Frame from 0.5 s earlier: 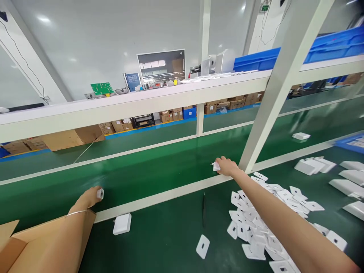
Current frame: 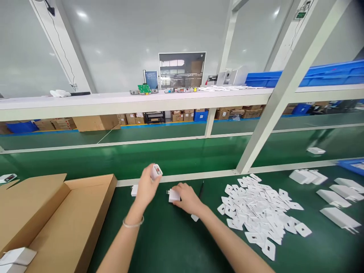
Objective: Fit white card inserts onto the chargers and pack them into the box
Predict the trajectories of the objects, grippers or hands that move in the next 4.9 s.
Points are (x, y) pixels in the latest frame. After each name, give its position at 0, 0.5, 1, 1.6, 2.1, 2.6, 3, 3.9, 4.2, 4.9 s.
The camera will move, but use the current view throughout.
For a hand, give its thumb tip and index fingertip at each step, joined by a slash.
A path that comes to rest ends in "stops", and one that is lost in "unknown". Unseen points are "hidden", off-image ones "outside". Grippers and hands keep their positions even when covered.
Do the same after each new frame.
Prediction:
white charger: (156, 172) (155, 200) (164, 207) (165, 208) (171, 215) stops
white slotted card insert: (195, 218) (196, 214) (188, 214) (180, 206) stops
black tweezers: (201, 190) (201, 190) (201, 190) (201, 190) (203, 178) (191, 207) (194, 213) (188, 209) (190, 206) (192, 211)
left hand: (158, 175)/(155, 165) (165, 205)/(160, 192) (168, 210)/(164, 205) (168, 211)/(166, 202) (174, 217)/(173, 206) (169, 214)/(171, 198) stops
right hand: (176, 202)/(172, 191) (195, 216)/(189, 206) (193, 210)/(191, 210) (189, 199)/(192, 194) (202, 180)/(200, 179) (183, 207)/(178, 205) (180, 213)/(176, 210) (178, 207)/(174, 209) (182, 206)/(178, 205) (180, 210)/(176, 210)

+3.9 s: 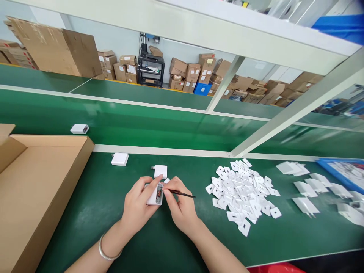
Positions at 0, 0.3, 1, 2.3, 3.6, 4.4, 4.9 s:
white charger: (156, 194) (155, 194) (155, 195) (149, 182) (143, 178) (154, 192) (155, 193)
white slotted card insert: (167, 180) (167, 180) (167, 180) (167, 180) (170, 188) (156, 192) (156, 194)
black tweezers: (180, 193) (184, 192) (186, 197) (189, 172) stops
left hand: (154, 193)/(161, 178) (153, 193)/(161, 177) (154, 193)/(161, 178) (149, 185)/(150, 174) (142, 178)/(146, 174) (148, 184)/(158, 186) (153, 191)/(158, 182)
right hand: (168, 191)/(163, 193) (175, 192)/(169, 190) (170, 195)/(166, 196) (192, 156)/(182, 151) (173, 190)/(173, 188) (157, 186)/(162, 192) (160, 187)/(157, 185)

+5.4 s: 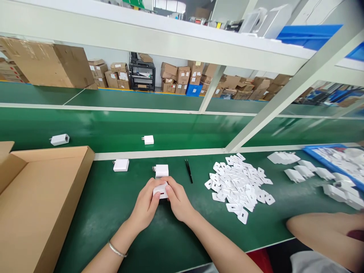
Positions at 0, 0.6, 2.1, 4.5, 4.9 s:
white charger: (161, 192) (160, 191) (144, 178) hidden (153, 209)
white charger: (60, 140) (60, 140) (117, 136) hidden (172, 157)
white slotted card insert: (161, 193) (160, 192) (138, 181) hidden hidden
left hand: (158, 191)/(165, 184) (158, 189)/(167, 184) (136, 180)/(145, 171) unknown
right hand: (165, 186)/(160, 184) (164, 186)/(158, 185) (131, 144)/(125, 136) unknown

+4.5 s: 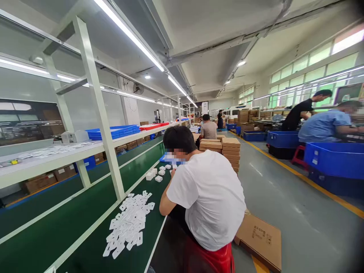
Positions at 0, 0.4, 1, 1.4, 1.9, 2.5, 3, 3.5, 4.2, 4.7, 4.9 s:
white charger: outside outside outside outside outside outside (66, 221) (45, 215) outside outside outside
white slotted card insert: hidden hidden hidden hidden hidden hidden hidden hidden (79, 249) outside outside

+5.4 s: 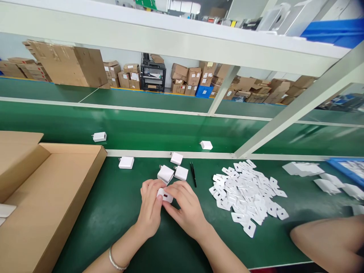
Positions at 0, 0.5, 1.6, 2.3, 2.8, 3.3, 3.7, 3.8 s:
white charger: (164, 196) (164, 197) (161, 193) (168, 192) (169, 191) (154, 182) (147, 181) (147, 181)
white charger: (100, 136) (100, 136) (100, 136) (100, 136) (100, 136) (187, 140) (187, 143) (184, 143)
white slotted card insert: (166, 196) (163, 196) (159, 193) (164, 196) (161, 189) (158, 182) (155, 180) (155, 180)
left hand: (158, 194)/(167, 188) (155, 196)/(163, 192) (153, 191)/(159, 188) (158, 192)/(168, 189) (161, 193)/(168, 181) (152, 179)/(159, 173) (148, 176)/(156, 169) (148, 176)/(155, 169)
right hand: (166, 201)/(162, 192) (164, 195)/(158, 193) (164, 194)/(164, 192) (165, 192)/(163, 187) (164, 195)/(167, 187) (193, 148)/(189, 135) (185, 147)/(190, 142) (182, 147)/(187, 143)

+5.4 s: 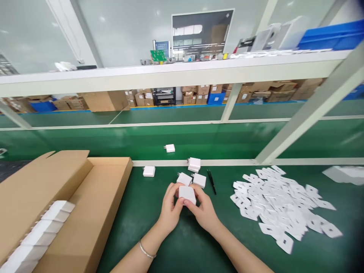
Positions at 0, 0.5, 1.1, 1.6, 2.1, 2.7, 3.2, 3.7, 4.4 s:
white charger: (184, 179) (184, 179) (184, 179) (184, 179) (184, 179) (184, 185) (185, 187) (186, 190) (190, 195)
white charger: (187, 194) (178, 201) (72, 204) (70, 201) (73, 199) stops
white slotted card insert: hidden hidden hidden (223, 185) (220, 182) (209, 176) (195, 188) (190, 192) (192, 195)
left hand: (183, 196)/(185, 187) (184, 212)/(179, 191) (78, 200)/(73, 196) (70, 196)/(67, 196) (181, 186)/(177, 173) (178, 184)/(184, 178) (180, 189)/(184, 180) (185, 194)/(187, 183) (187, 196)/(191, 186)
right hand: (184, 199)/(184, 191) (185, 206)/(182, 192) (219, 179)/(220, 173) (224, 185)/(221, 177) (220, 185)/(219, 177) (206, 180)/(210, 168) (191, 195)/(196, 183) (188, 196)/(193, 187) (198, 185)/(195, 188)

